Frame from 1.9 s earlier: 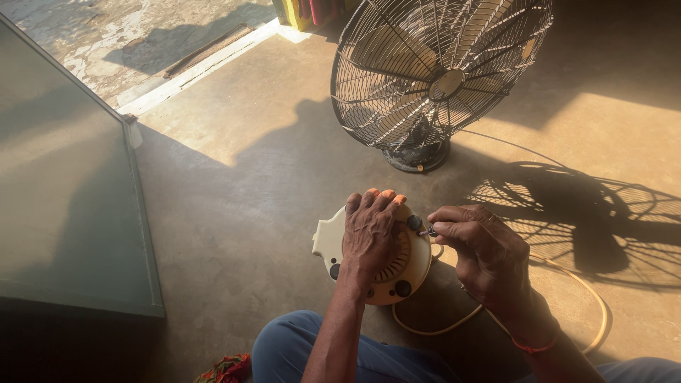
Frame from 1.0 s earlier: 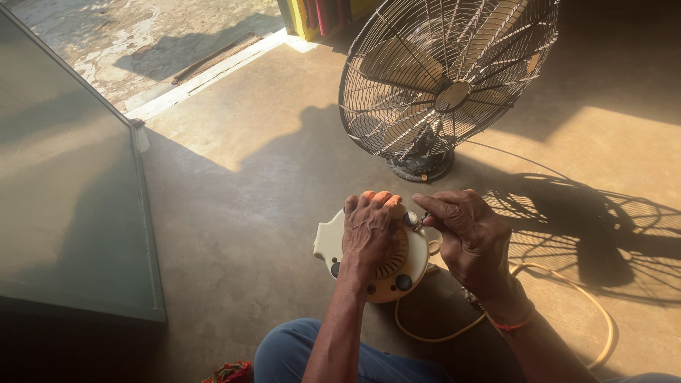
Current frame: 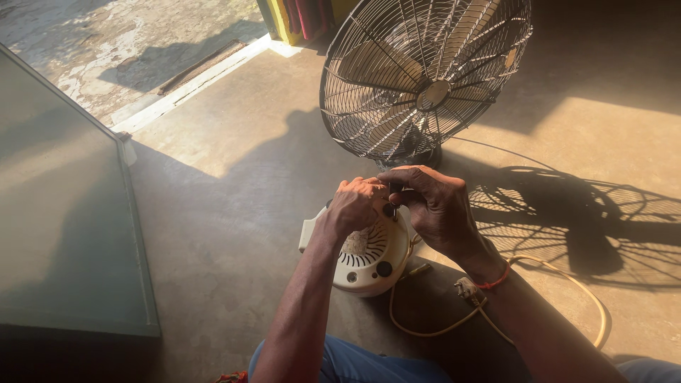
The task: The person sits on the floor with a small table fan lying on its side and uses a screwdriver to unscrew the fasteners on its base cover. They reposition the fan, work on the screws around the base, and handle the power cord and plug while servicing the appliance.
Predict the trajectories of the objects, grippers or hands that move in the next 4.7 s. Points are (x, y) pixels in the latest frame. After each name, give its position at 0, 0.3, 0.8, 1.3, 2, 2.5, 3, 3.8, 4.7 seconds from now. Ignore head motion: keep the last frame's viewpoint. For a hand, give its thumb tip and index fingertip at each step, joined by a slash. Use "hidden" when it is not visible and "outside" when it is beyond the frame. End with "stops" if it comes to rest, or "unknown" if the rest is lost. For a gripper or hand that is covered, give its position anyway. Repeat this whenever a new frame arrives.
cream plastic appliance with vented base: (360, 247) (360, 247) (361, 245) (364, 241) stops
black-handled screwdriver: (396, 194) (399, 194) (396, 193) (402, 196) (397, 198) (394, 200) (396, 203) (409, 187) (379, 246)
left hand: (378, 211)/(387, 197) (373, 211)/(388, 201) (375, 212)/(388, 200) (353, 221)/(356, 192) (341, 215)/(340, 188) (343, 215)/(340, 187) (344, 214)/(340, 187) (341, 216)/(339, 189) (337, 219)/(340, 186)
right hand: (397, 190)/(382, 174) (398, 193)/(390, 176) (397, 194)/(385, 172) (395, 194)/(394, 175) (390, 188)/(390, 171) (399, 189)/(376, 185) (397, 181)/(373, 168) (417, 173)/(406, 145) (380, 249)/(370, 225)

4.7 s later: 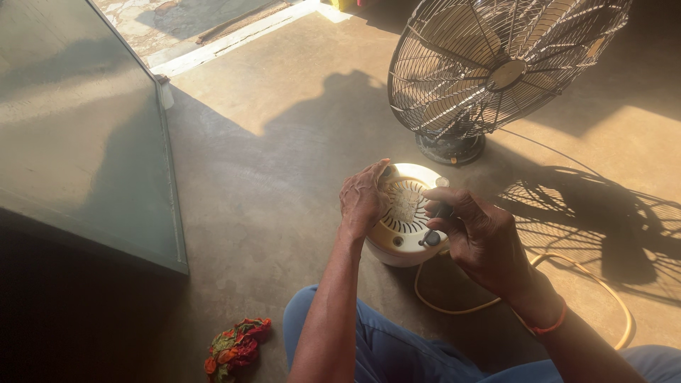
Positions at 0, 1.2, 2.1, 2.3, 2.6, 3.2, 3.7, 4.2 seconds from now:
left hand: (377, 190)/(386, 158) (404, 246)/(417, 211) (409, 261)/(422, 216) (408, 261)/(423, 215) (407, 261)/(418, 218) stops
right hand: (433, 220)/(432, 193) (428, 212)/(426, 185) (433, 213)/(421, 189) (439, 215)/(418, 189) (442, 224)/(429, 199) (448, 216)/(433, 202) (439, 209)/(421, 188) (431, 217)/(432, 200)

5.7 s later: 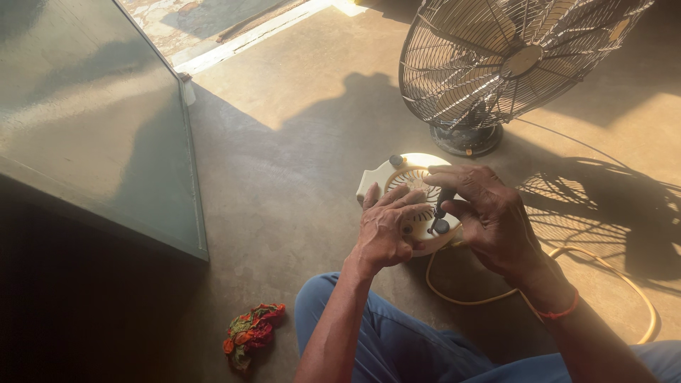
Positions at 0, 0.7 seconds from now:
black-handled screwdriver: (442, 203) (480, 191)
right hand: (450, 205)/(434, 179) (510, 174)/(502, 152)

